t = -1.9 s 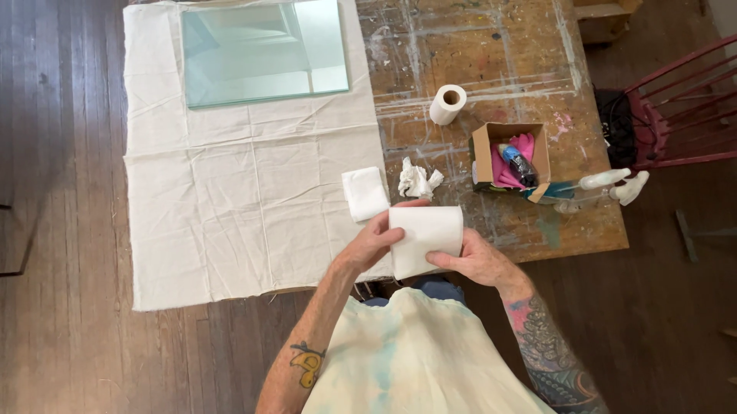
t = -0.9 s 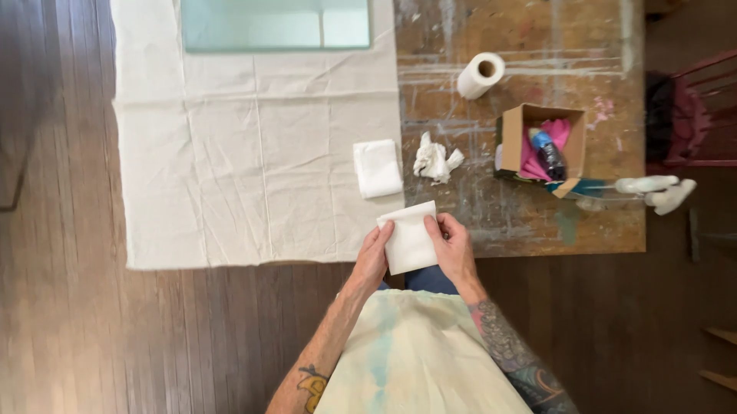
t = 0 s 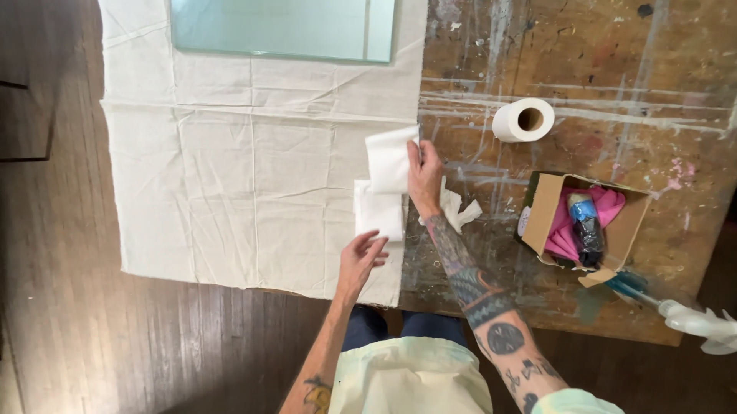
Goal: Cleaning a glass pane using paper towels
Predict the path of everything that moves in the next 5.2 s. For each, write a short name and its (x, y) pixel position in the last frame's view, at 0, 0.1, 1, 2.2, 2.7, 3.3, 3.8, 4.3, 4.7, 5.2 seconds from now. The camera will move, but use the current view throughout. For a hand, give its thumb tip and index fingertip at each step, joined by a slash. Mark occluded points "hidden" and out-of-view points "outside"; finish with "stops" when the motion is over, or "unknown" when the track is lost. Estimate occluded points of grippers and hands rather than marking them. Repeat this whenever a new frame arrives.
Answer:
folded white paper towel: (393, 159) (389, 148) (385, 242) (215, 36) (221, 36) (221, 39) (216, 36) (203, 17) (185, 13) (174, 167)
clear glass pane: (282, 25) (282, 25) (282, 25) outside outside outside outside outside outside (191, 87)
left hand: (386, 239)/(379, 232) (378, 258)/(371, 251) (364, 229)/(368, 224) (193, 25)/(196, 26) (197, 25)/(201, 26) (203, 30)/(205, 30) (195, 25)/(198, 28) (179, 16)/(185, 19) (162, 16)/(167, 17) (150, 173)/(164, 167)
right hand: (410, 146)/(411, 151) (406, 136)/(406, 141) (372, 217)/(374, 213) (399, 32)/(423, 26) (392, 32)/(412, 21) (398, 30)/(420, 24) (396, 27)/(418, 23) (396, 10)/(408, 22) (385, 9)/(395, 17) (355, 134)/(344, 113)

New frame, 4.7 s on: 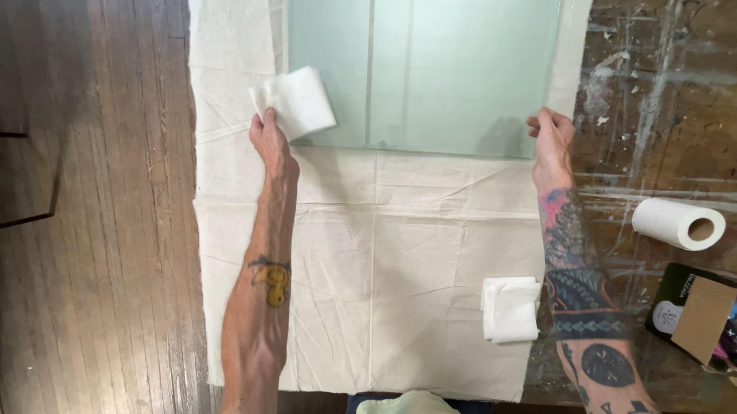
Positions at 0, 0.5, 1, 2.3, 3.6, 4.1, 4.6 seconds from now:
folded white paper towel: (295, 103) (318, 300) (376, 322) outside outside outside outside
clear glass pane: (419, 69) (488, 346) outside outside outside outside outside
left hand: (273, 110)/(272, 106) (298, 315)/(302, 297) (366, 331)/(367, 317) outside outside outside outside
right hand: (541, 110)/(542, 113) (704, 366)/(689, 341) outside outside outside (509, 323)/(518, 283) (509, 308)/(502, 295)

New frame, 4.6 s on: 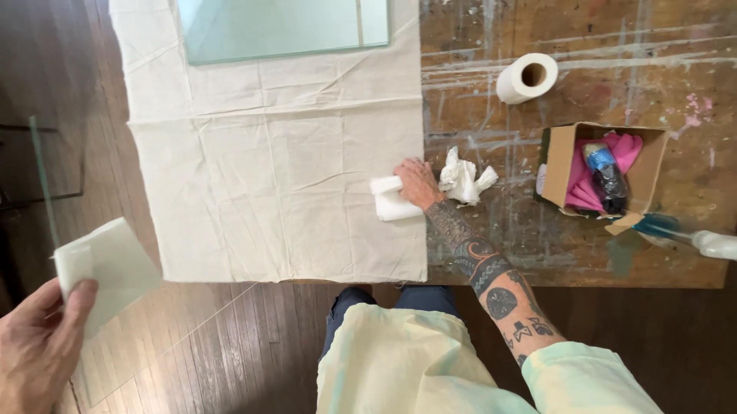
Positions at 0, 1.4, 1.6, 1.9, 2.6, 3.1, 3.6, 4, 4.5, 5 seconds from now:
folded white paper towel: (107, 271) hidden hidden (115, 264) (115, 284) (146, 311) (174, 299) (129, 345) (135, 318) (137, 317)
folded white paper towel: (395, 198) (453, 105) stops
clear glass pane: (173, 247) hidden hidden (198, 240) (168, 269) (198, 299) (220, 286) (191, 337) (198, 314) (192, 301)
clear spray bottle with white trigger: (692, 240) (692, 240) (694, 244) (704, 282) (566, 326) (486, 337) (432, 337) (407, 321) (388, 337) (372, 354)
right hand: (403, 189)/(396, 179) (683, 262)/(734, 278) (711, 238)/(736, 237) (720, 292)/outside (597, 349)/(609, 338) (494, 341)/(519, 333) (406, 336)/(414, 322) (377, 332)/(381, 315) (354, 350)/(355, 335) (330, 368)/(337, 359)

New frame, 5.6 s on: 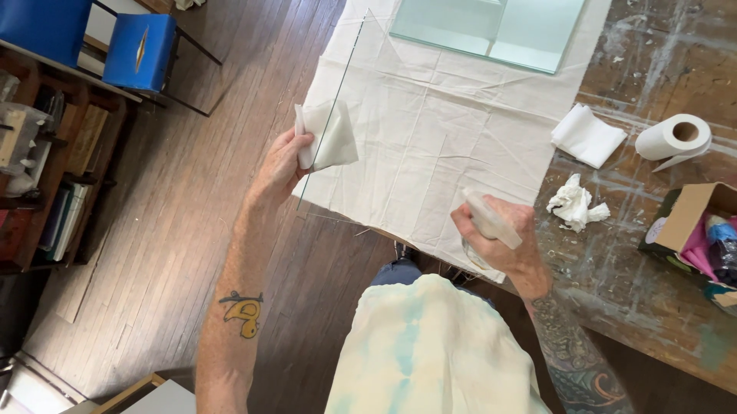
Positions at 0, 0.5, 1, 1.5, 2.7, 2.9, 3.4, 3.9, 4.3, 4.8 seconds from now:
folded white paper towel: (327, 136) (319, 131) (311, 129) (301, 124) (275, 150) (286, 139) (277, 136) (283, 123) (275, 128) (270, 141)
clear glass pane: (368, 140) (366, 136) (370, 137) (370, 137) (343, 153) (342, 141) (342, 139) (350, 130) (344, 135) (341, 146)
clear spray bottle with white trigger: (486, 232) (507, 255) (531, 292) (579, 292) (644, 316) stops
crumpled paper towel wad: (567, 205) (567, 205) (567, 205) (567, 205) (549, 193) (543, 187) (535, 212) (477, 191) (471, 190) (442, 129)
left hand: (309, 134)/(317, 128) (300, 127)/(308, 127) (290, 115)/(297, 121) (288, 113)/(298, 110) (251, 139)/(248, 158) (264, 124)/(263, 140) (255, 123)/(255, 136) (258, 102)/(267, 123) (246, 110)/(266, 131) (242, 129)/(259, 148)
right hand: (460, 211)/(466, 220) (485, 246)/(490, 253) (518, 273)/(524, 276) (608, 275)/(610, 266) (565, 197)/(566, 195) (538, 198)/(552, 191) (533, 215)/(544, 212) (480, 198)/(487, 198) (470, 194)/(478, 186) (442, 143)/(444, 135)

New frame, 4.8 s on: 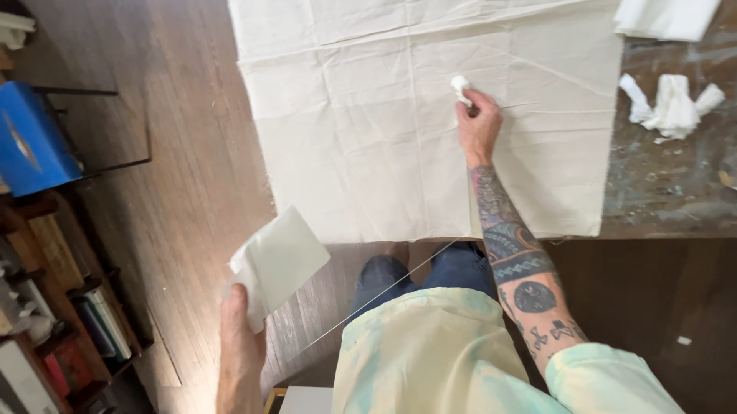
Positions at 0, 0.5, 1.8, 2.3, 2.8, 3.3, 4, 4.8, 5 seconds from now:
folded white paper towel: (278, 263) (280, 261) (280, 264) (276, 266) (278, 276) (286, 256) (272, 261) (288, 236) (301, 237)
clear glass pane: (363, 209) (360, 207) (367, 209) (368, 211) (372, 222) (378, 217) (369, 213) (376, 199) (379, 201)
crumpled paper towel wad: (462, 90) (345, 113) (370, 140) (336, 185) (478, 164) (186, 313) (474, 178) (298, 285) (226, 366)
left hand: (239, 284)/(269, 276) (215, 274)/(253, 252) (203, 297)/(264, 261) (196, 297)/(263, 256) (189, 309)/(268, 246) (191, 298)/(265, 254) (207, 276)/(246, 252) (271, 258)/(273, 248) (281, 262)/(273, 241)
right hand: (465, 104)/(463, 91) (355, 132)/(353, 113) (391, 146)/(395, 135) (337, 193)/(336, 178) (477, 170)/(476, 154) (234, 310)/(217, 299) (471, 185)/(479, 170) (311, 284)/(303, 276) (265, 354)/(248, 346)

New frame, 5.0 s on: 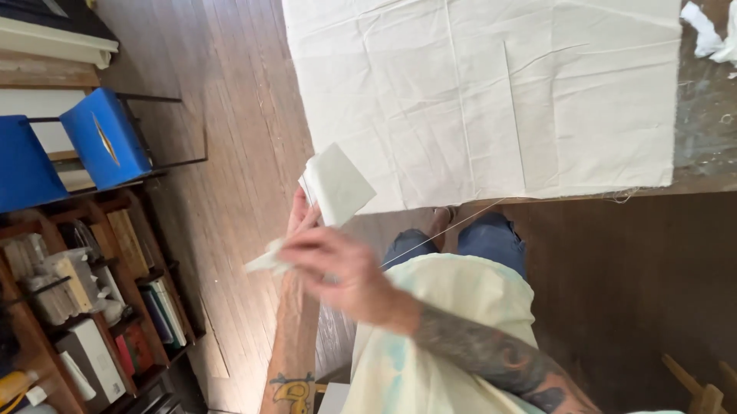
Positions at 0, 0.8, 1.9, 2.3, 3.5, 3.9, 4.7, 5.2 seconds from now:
folded white paper towel: (337, 184) (332, 184) (335, 186) (330, 187) (320, 166) (327, 191) (326, 197) hidden
clear glass pane: (412, 147) (408, 148) (416, 153) (410, 152) (405, 143) (395, 142) (391, 150) (391, 144)
crumpled paper towel wad: (269, 259) (364, 222) (284, 322) (527, 158) (286, 188) (502, 96) (500, 99) (183, 108)
left hand: (319, 206)/(312, 189) (264, 212)/(313, 187) (244, 208)/(320, 185) (232, 212)/(314, 187) (233, 212)/(293, 190) (232, 214)/(307, 192) (233, 220)/(308, 194) (234, 218)/(304, 200)
right hand: (304, 267)/(289, 250) (372, 231)/(372, 216) (320, 320)/(304, 308) (526, 165)/(531, 150) (316, 201)/(309, 183) (499, 107)/(503, 91) (498, 101)/(504, 85) (226, 123)/(209, 89)

